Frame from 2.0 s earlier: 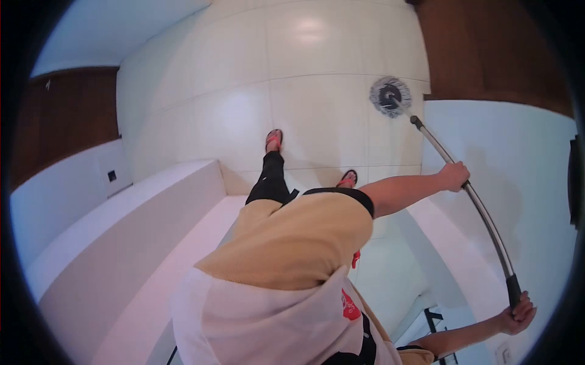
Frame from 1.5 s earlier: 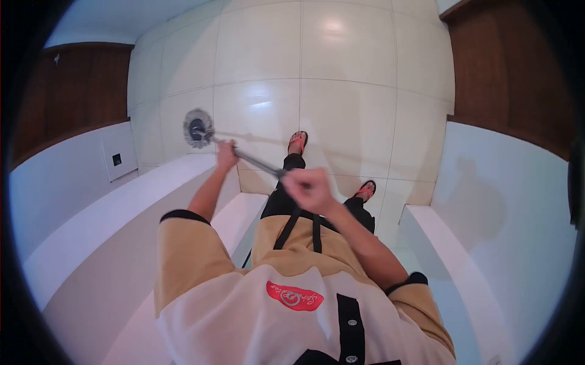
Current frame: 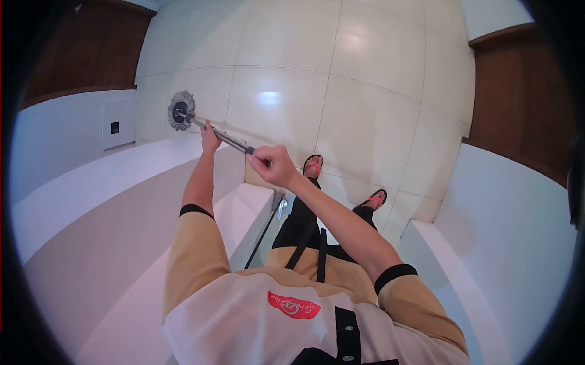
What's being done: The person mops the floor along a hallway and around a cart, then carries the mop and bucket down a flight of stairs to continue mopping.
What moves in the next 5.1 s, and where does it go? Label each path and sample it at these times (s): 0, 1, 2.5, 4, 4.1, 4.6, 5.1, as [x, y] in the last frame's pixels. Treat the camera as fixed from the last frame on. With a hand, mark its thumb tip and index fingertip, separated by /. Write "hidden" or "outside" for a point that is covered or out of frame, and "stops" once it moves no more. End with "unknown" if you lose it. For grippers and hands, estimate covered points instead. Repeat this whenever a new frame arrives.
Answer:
spin mop with metal handle: [214, 132] [492, 239] [506, 225] [486, 260] [474, 288] [437, 281] [398, 280]
left hand: [221, 134]/[207, 120] [488, 254]/[490, 248] [478, 226]/[483, 224] [470, 248]/[475, 246] [460, 275]/[465, 273] [427, 266]/[430, 264] [387, 264]/[393, 259]

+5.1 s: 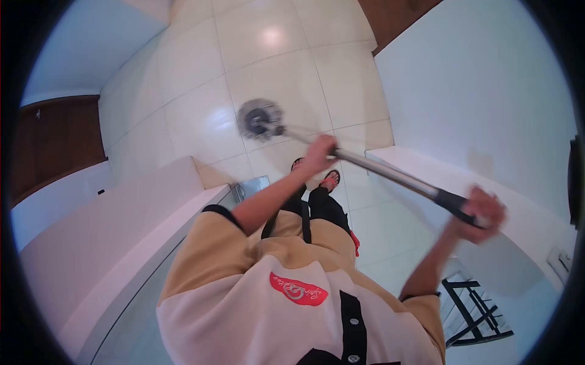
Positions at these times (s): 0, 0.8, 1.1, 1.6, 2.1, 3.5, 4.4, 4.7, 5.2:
spin mop with metal handle: [329, 151] [385, 169] [254, 184] [413, 233] [276, 232] [400, 280] [426, 290] [355, 303] [357, 339]
left hand: [336, 160]/[335, 148] [399, 180]/[399, 172] [259, 179]/[259, 173] [414, 220]/[416, 215] [279, 213]/[278, 204] [407, 261]/[409, 258] [428, 267]/[429, 263] [350, 276]/[350, 271] [369, 289]/[362, 286]
right hand: [497, 218]/[482, 214] [509, 300]/[492, 309] [340, 245]/[337, 244] [463, 346]/[457, 342] [361, 301]/[362, 302] outside/[456, 364] [490, 339]/[489, 337] [425, 333]/[425, 331] outside

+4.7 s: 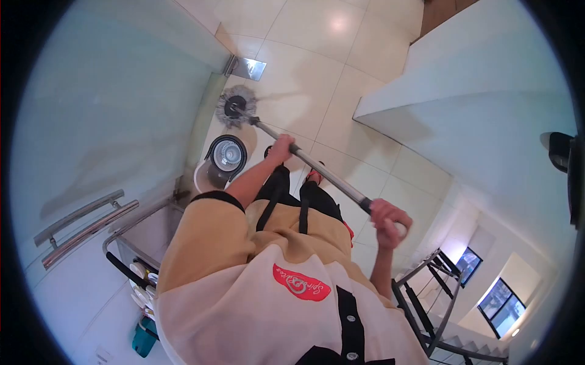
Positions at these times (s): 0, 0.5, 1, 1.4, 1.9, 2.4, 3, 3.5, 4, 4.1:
spin mop with metal handle: [288, 145] [279, 121] [161, 108] [156, 153] [121, 238] [112, 263] [119, 269] [108, 251] [94, 243] [94, 242]
left hand: [290, 153]/[294, 142] [318, 126]/[311, 120] [233, 125]/[224, 116] [238, 133]/[225, 114] [170, 219]/[163, 206] [144, 235]/[141, 229] [150, 247]/[136, 245] [150, 231]/[141, 234] [134, 214]/[129, 210] [134, 210]/[130, 207]
right hand: [389, 222]/[386, 225] [405, 50]/[410, 81] [131, 59]/[150, 64] unknown

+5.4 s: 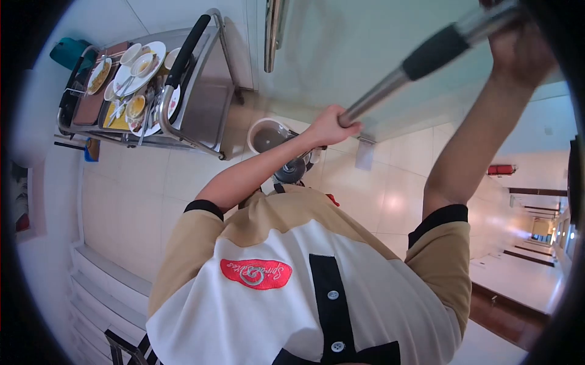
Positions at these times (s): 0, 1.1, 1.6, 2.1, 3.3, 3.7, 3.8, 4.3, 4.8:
spin mop with metal handle: [366, 104] hidden [277, 75] [277, 85] [287, 47] [265, 62] [263, 73] [264, 103] [265, 81]

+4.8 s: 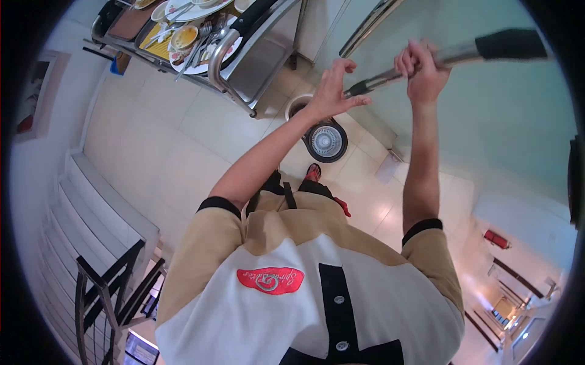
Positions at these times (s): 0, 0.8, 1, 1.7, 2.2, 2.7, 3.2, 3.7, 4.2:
spin mop with metal handle: [366, 86] [456, 159] [461, 202] [446, 256] [431, 209] [470, 190] [433, 204] [402, 188] [391, 179]
left hand: [368, 98]/[355, 70] [459, 153]/[443, 143] [459, 184]/[445, 174] [439, 232]/[429, 221] [429, 187]/[423, 179] [466, 186]/[467, 174] [445, 204]/[454, 187] [416, 188]/[422, 178] [408, 183]/[412, 171]

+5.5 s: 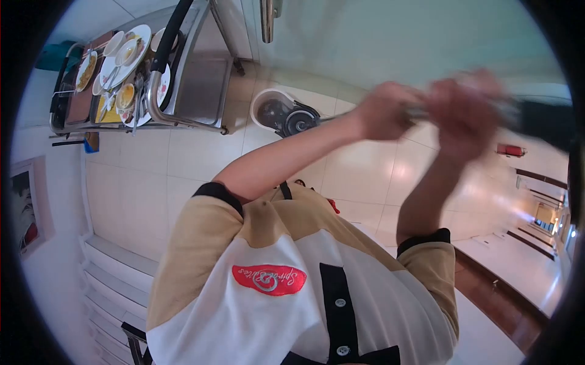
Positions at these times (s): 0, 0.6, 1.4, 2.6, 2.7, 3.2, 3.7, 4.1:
spin mop with metal handle: [384, 112] [335, 122] [353, 139] [311, 108] [275, 88] [205, 246] [271, 294] [286, 309]
spin mop bucket: [286, 116] [286, 116] [286, 116] [286, 116] [286, 116] [286, 116] [286, 118] [264, 131]
left hand: [397, 121]/[404, 106] [348, 129]/[350, 121] [315, 145]/[313, 114] [307, 128]/[303, 124] [281, 124]/[277, 118] [214, 222]/[215, 225] [264, 283]/[265, 281] [278, 293]/[279, 292]
right hand: [421, 96]/[420, 100] [340, 112]/[342, 117] [472, 176]/[460, 191] unknown

